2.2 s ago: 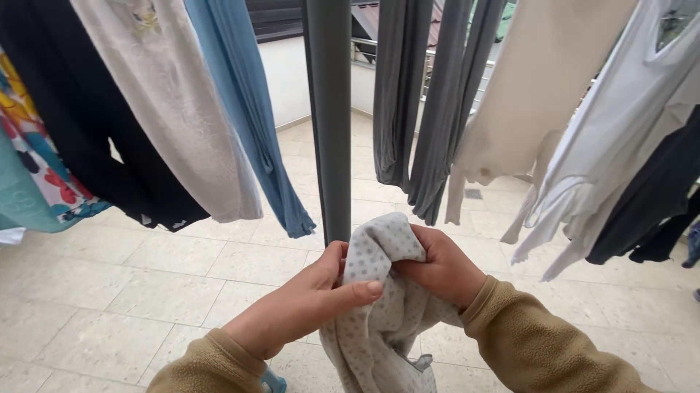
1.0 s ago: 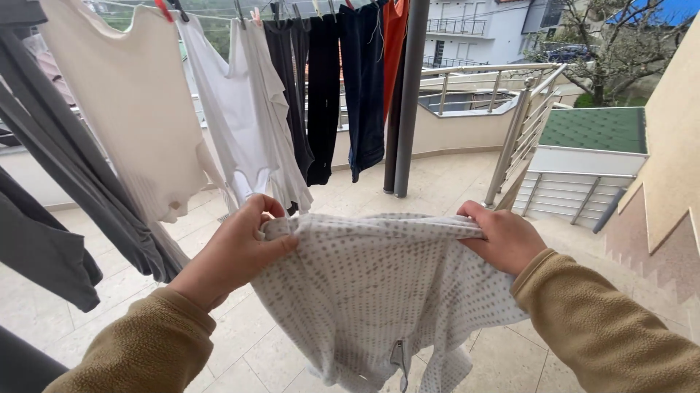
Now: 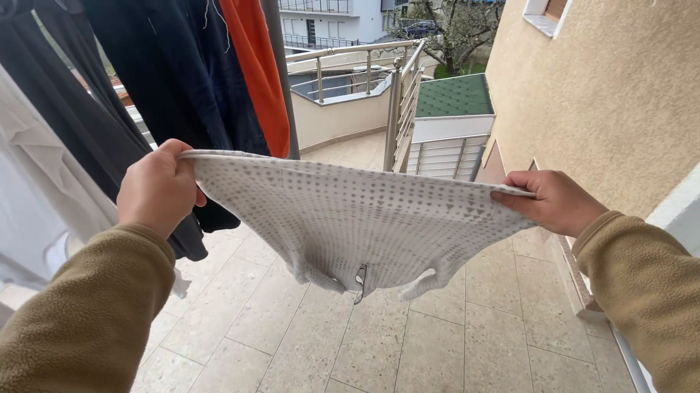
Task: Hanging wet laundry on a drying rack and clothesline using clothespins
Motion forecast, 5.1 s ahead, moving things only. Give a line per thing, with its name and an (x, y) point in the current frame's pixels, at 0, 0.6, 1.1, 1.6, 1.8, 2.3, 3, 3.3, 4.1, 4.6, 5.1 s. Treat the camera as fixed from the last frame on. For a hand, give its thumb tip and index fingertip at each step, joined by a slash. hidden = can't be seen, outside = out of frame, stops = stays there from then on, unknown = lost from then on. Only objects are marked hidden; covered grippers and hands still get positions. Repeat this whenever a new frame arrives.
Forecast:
white fleece top with gray dots: (355, 218) (342, 108) (386, 95) (380, 93) (377, 82) (365, 49) (351, 37) (353, 29) (362, 16) (377, 11) (385, 14)
left hand: (180, 167)/(202, 163) (228, 68)/(236, 68) (283, 65)/(286, 59) (311, 49)/(320, 42) (321, 42)/(327, 33) (337, 13)/(335, 13) (331, 5)/(330, 8) outside/(338, 1) outside outside outside
right hand: (493, 195)/(514, 209) (488, 63)/(477, 59) (484, 38)/(481, 37) (451, 84)/(458, 79) (445, 63)/(451, 62) (399, 16)/(402, 13) (378, 12)/(379, 10) (373, 2)/(373, 2) outside (397, 2)/(395, 1) (398, 12)/(398, 9)

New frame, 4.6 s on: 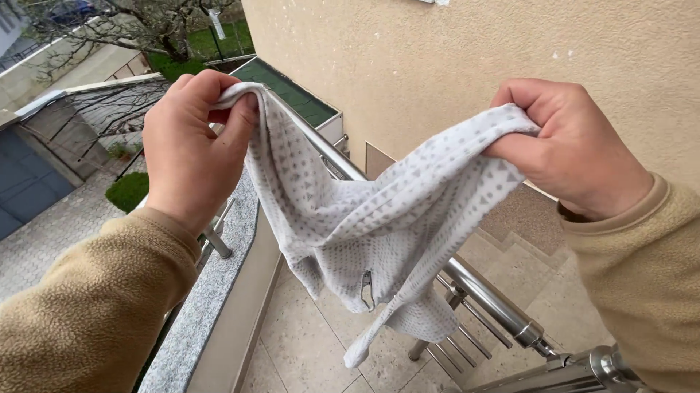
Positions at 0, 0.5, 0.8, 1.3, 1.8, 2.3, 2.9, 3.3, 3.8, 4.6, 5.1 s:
white fleece top with gray dots: (366, 229) (377, 193) (406, 174) (466, 192) (475, 224) (433, 264) (435, 272) (447, 243) (441, 251) (452, 246) (435, 265)
left hand: (247, 96)/(247, 106) (312, 50)/(309, 59) (341, 47)/(338, 58) (429, 80)/(430, 81) (444, 164)/(456, 139) (389, 217)/(383, 219) (380, 229)/(382, 230) (391, 182)/(390, 182) (396, 187)/(396, 181) (398, 203)/(403, 204) (405, 207)/(410, 206)
right hand: (482, 143)/(491, 144) (584, 210)/(600, 207) (688, 288)/outside outside (605, 237)/(626, 237) (528, 304)/(524, 318) (513, 362)/(526, 364) (574, 327)/(585, 331) (553, 319)/(558, 316) (542, 323)/(539, 316) (538, 331)/(538, 319)

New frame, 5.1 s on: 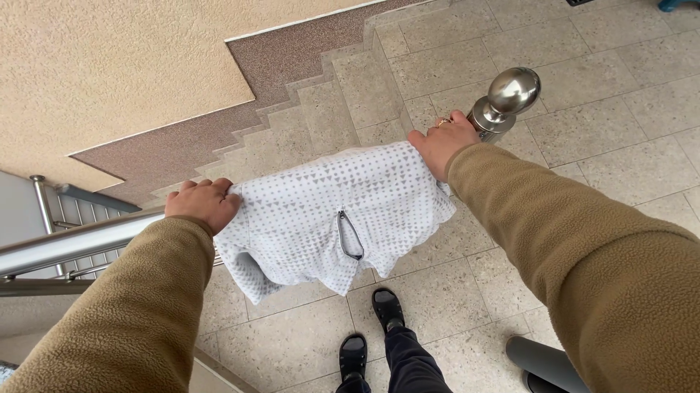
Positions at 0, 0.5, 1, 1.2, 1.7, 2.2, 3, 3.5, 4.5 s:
white fleece top with gray dots: (328, 207) (337, 178) (342, 190) (342, 192) (366, 141) (364, 189) (514, 54) (514, 54) (376, 151)
left hand: (230, 197)/(230, 187) (296, 203)/(289, 172) (289, 208)/(286, 170) (289, 209)/(286, 170) (358, 191)/(339, 151) (358, 162)/(330, 154) outside (485, 209)/(478, 203) (270, 221)/(280, 237)
right hand: (432, 154)/(420, 144) (411, 171)/(405, 150) (410, 170)/(404, 148) (409, 173)/(402, 147) (497, 170)/(487, 158) outside/(693, 131) outside (693, 73)/(678, 82) (409, 149)/(418, 168)

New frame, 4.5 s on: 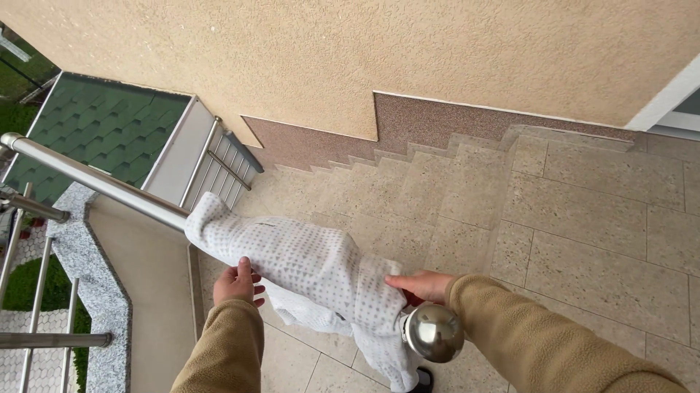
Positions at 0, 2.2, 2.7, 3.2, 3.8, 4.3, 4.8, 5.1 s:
white fleece top with gray dots: (306, 267) outside outside hidden hidden hidden hidden hidden
left hand: (244, 255)/(249, 271) outside unknown

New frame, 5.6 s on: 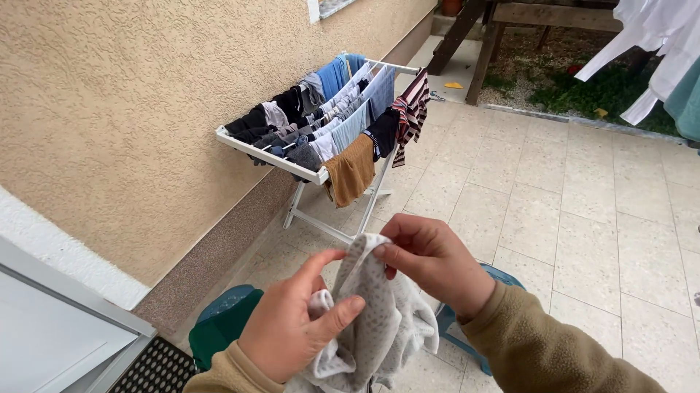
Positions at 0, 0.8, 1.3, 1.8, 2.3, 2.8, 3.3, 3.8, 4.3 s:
white fleece top with gray dots: (372, 322) (303, 119) (320, 144) (315, 158) (306, 155) (331, 85) (356, 117) (315, 96) (321, 119)
small brown towel: (350, 171) (350, 171) (353, 172) (354, 171) (323, 162) (401, 139) (447, 163) (413, 137) (374, 160)
left hand: (359, 299)/(349, 259) (309, 147)/(305, 147) (296, 167)/(302, 167) (291, 182)/(294, 180) (290, 178)/(292, 175) (338, 122)/(345, 121) (295, 207)/(295, 193) (252, 120)/(247, 127) (310, 124)/(302, 129)
right hand: (376, 249)/(376, 254) (324, 127)/(324, 139) (341, 173)/(341, 166) (334, 171)/(329, 169) (322, 90)/(320, 87) (345, 126)/(345, 128) (428, 105)/(424, 108) (387, 88)/(381, 88) (334, 115)/(331, 115)

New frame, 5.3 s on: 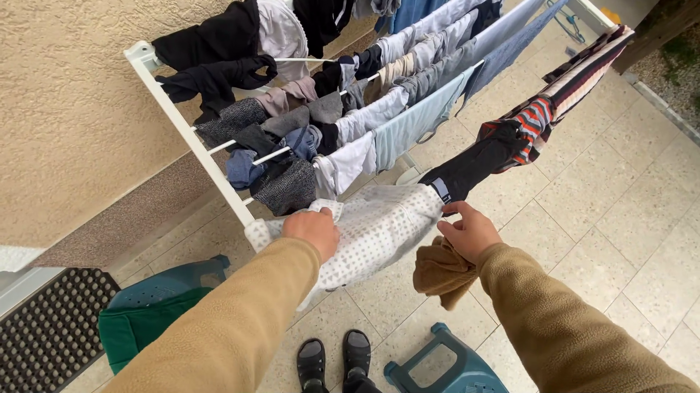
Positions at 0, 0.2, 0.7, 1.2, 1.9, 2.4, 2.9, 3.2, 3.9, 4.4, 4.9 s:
white fleece top with gray dots: (366, 235) (363, 235) (357, 250) (346, 243) (356, 241) (369, 239) (408, 270) (408, 270) hidden hidden hidden
small brown towel: (443, 271) (432, 252) (449, 282) (425, 256) (431, 252) (472, 263) (626, 291) outside outside outside outside
left hand: (333, 228)/(320, 222) (327, 218)/(305, 228) (308, 239)/(306, 232) (256, 254)/(250, 238) (275, 237)/(265, 214) (336, 265)/(321, 240) (642, 248)/(627, 233) outside outside outside outside
right hand: (438, 227)/(442, 214) (436, 221)/(440, 216) (434, 219)/(438, 210) (427, 203)/(431, 207) (431, 192)/(444, 191) (495, 213)/(492, 216) (690, 219)/(667, 204) outside outside outside outside

